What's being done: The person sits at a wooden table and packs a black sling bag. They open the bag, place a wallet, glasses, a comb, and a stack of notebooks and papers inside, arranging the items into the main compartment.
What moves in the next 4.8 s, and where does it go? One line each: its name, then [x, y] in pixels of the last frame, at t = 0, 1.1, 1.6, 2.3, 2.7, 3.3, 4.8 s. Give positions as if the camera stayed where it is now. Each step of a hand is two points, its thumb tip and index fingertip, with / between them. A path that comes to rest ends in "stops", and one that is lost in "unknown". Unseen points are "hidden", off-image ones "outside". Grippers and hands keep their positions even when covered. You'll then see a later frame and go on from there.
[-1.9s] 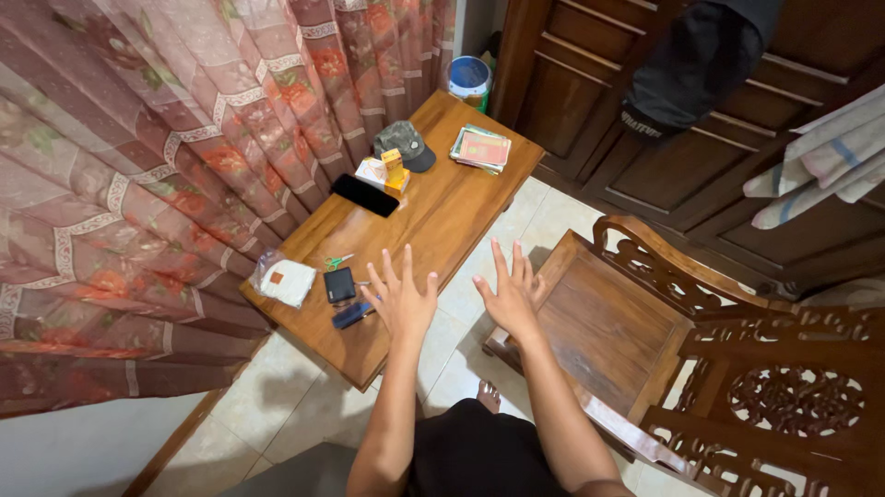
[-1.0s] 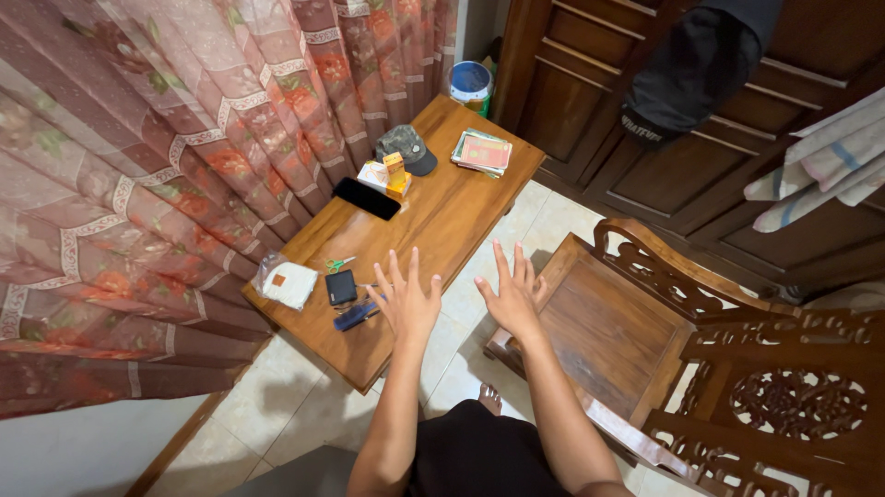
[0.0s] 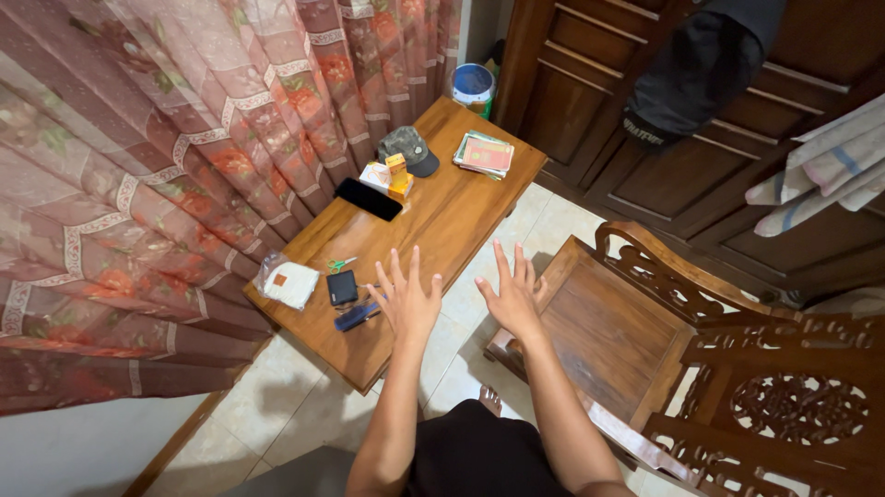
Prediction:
black bag with white lettering: [697, 75] [697, 75] [697, 75] [697, 75] [697, 75] [697, 75] [864, 62]
left hand: [438, 279]/[414, 247] [455, 274]/[427, 246] [536, 273]/[520, 235] [643, 269]/[651, 231] [687, 224]/[698, 189] [772, 128]/[789, 97] [853, 18]/[858, 0]
right hand: [476, 281]/[497, 243] [477, 279]/[490, 237] [563, 285]/[595, 251] [668, 278]/[723, 260] [728, 247]/[786, 232] [816, 161]/outside [824, 146]/outside

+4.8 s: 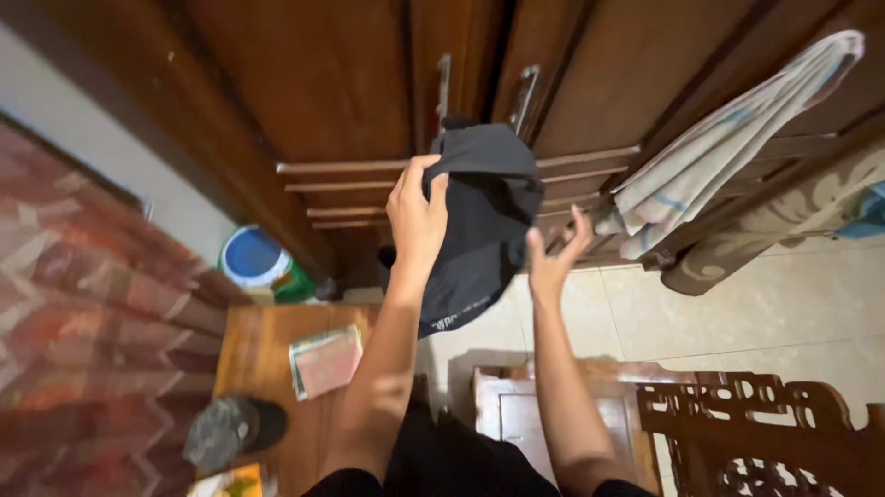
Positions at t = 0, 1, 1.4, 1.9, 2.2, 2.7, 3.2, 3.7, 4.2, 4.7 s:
black bag with white lettering: [473, 228] outside outside outside outside outside outside outside outside outside
left hand: [441, 176]/[433, 161] outside outside outside outside outside outside outside outside outside
right hand: [521, 240]/[569, 218] [313, 386]/[317, 383] outside/[260, 493] outside/[311, 492] [323, 481]/[325, 474] [341, 492]/[322, 496] outside/[331, 496] outside/[340, 496] outside/[343, 495] outside/[336, 496]

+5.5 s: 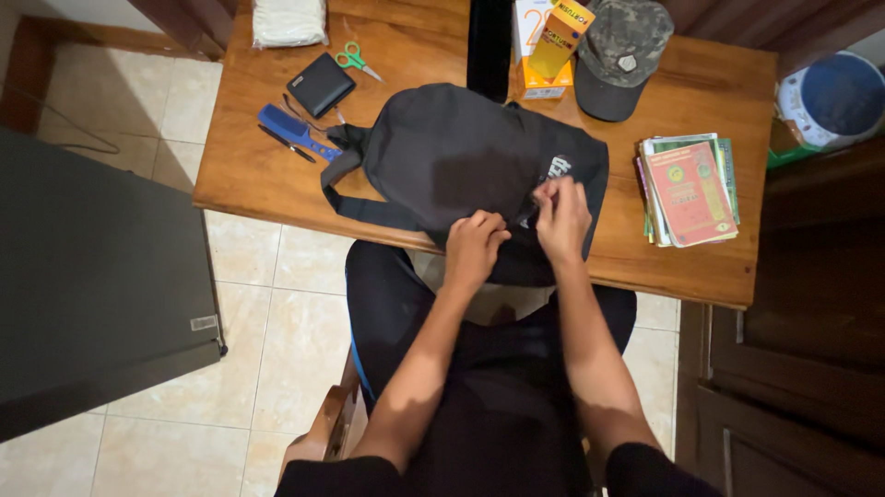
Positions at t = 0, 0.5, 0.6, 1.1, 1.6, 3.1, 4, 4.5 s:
black bag with white lettering: [481, 173] [495, 172] [495, 175] [483, 175] [474, 173] [465, 200] [393, 166] [518, 200]
left hand: [509, 231]/[502, 227] [525, 206]/[515, 198] [524, 205]/[515, 205] [498, 191]/[494, 194] [472, 195]/[470, 182] [476, 170]/[475, 164] [429, 190]/[434, 196] [551, 278]/[564, 296]
right hand: [543, 190]/[548, 191] [539, 195]/[550, 202] [542, 195]/[552, 203] [505, 208]/[527, 191] [515, 201]/[535, 181] [523, 201]/[533, 178] [514, 208]/[480, 200] [578, 214]/[594, 171]

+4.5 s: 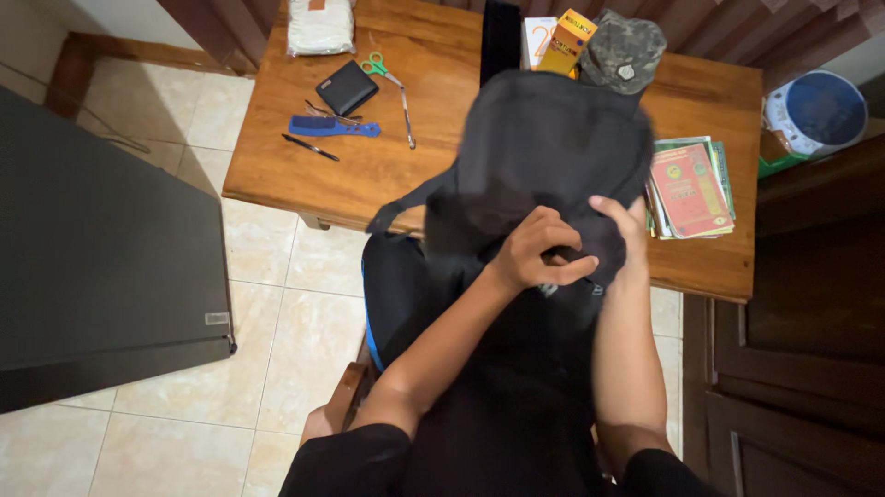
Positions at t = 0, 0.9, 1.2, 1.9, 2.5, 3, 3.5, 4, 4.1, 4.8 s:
black bag with white lettering: [546, 186] [573, 191] [569, 188] [557, 164] [533, 168] [517, 171] [503, 161] [494, 154] [496, 157] [507, 188]
left hand: [582, 253]/[597, 266] [502, 225]/[460, 201] [459, 185]/[450, 178] [480, 146]/[461, 133] [491, 207]/[477, 196] [449, 200]/[429, 178] [427, 187]/[422, 183] [419, 186]/[416, 171] [420, 186]/[417, 172] [421, 197]/[409, 180]
right hand: [599, 202]/[613, 164] [606, 203]/[637, 181] [617, 200]/[643, 183] [593, 218]/[641, 212] [520, 192]/[518, 166] [478, 230]/[486, 196] [455, 194]/[454, 180] [453, 189]/[444, 168] [459, 189]/[457, 175] [476, 153]/[473, 157]

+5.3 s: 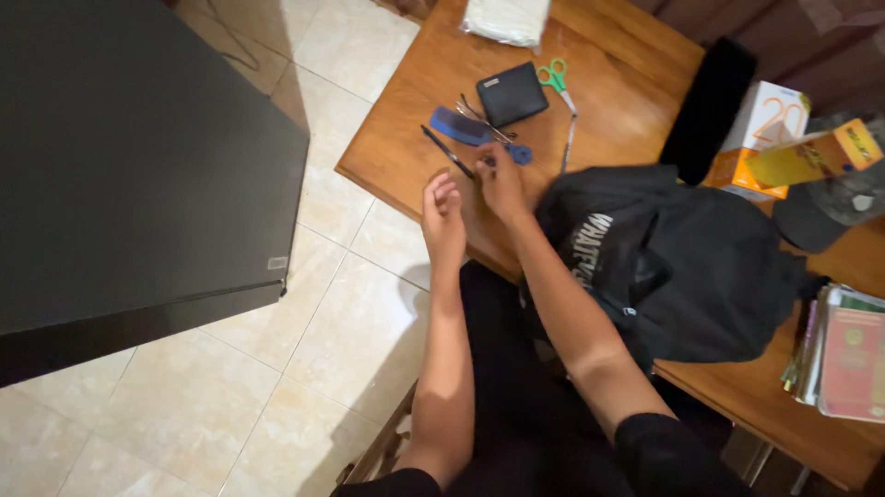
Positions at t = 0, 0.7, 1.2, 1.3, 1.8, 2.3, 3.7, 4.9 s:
black bag with white lettering: [671, 262] [671, 262] [671, 262] [671, 262] [624, 325] [636, 301] [606, 283] [664, 304]
black wallet: [512, 94] [467, 84] [514, 82] [535, 98] [680, 309] [665, 337] hidden hidden
bunch of keys: [485, 157] [455, 171] [465, 173] [465, 178] [472, 201] stops
silver-white pen: [568, 144] [568, 144] [568, 144] [568, 144] [568, 144] [568, 144] [568, 144] [573, 173]
left hand: [453, 190]/[446, 173] [465, 191]/[460, 173] [461, 189]/[460, 172] [457, 188]/[466, 172] [549, 250]/[539, 229] [546, 251]/[539, 230] [545, 237]/[564, 238] [517, 235]/[519, 219]
right hand: [478, 160]/[480, 149] [497, 114]/[534, 105] [514, 115]/[544, 112] [532, 129]/[562, 130] [648, 275]/[674, 261] [619, 279]/[642, 269] [598, 260]/[637, 244] [541, 173]/[541, 159]

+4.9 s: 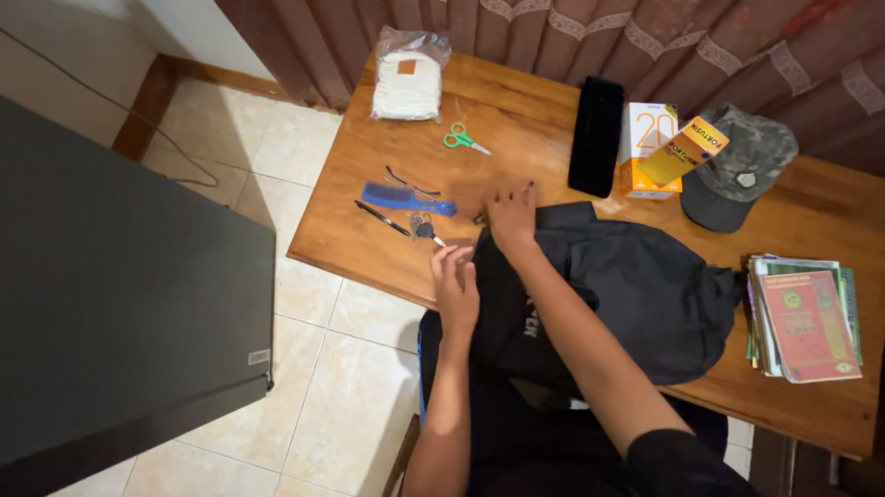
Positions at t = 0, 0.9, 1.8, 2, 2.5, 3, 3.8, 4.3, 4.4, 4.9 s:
black bag with white lettering: [608, 301] [562, 298] [564, 311] [563, 325] [563, 325] [563, 325] [632, 273] [610, 257] [600, 254] [587, 254]
silver-white pen: [503, 202] [582, 268] hidden hidden hidden hidden hidden hidden hidden hidden
black pen: [383, 218] [383, 218] [383, 218] [383, 218] [383, 218] [396, 228] [644, 266] [585, 267] hidden hidden
left hand: [469, 264]/[468, 249] [538, 300]/[533, 273] [498, 287]/[496, 271] [470, 278]/[472, 264] [415, 262]/[407, 252] [416, 263]/[409, 252] [590, 273]/[570, 244] [538, 233]/[532, 211] [538, 239]/[531, 217] [494, 240]/[492, 239]
right hand: [492, 210]/[490, 197] [595, 255]/[617, 237] [550, 281]/[548, 270] [514, 275]/[510, 265] [430, 261]/[429, 241] [429, 240]/[439, 232] [603, 281]/[607, 266] [552, 267]/[560, 264] [533, 259]/[542, 255] [532, 222]/[535, 214]

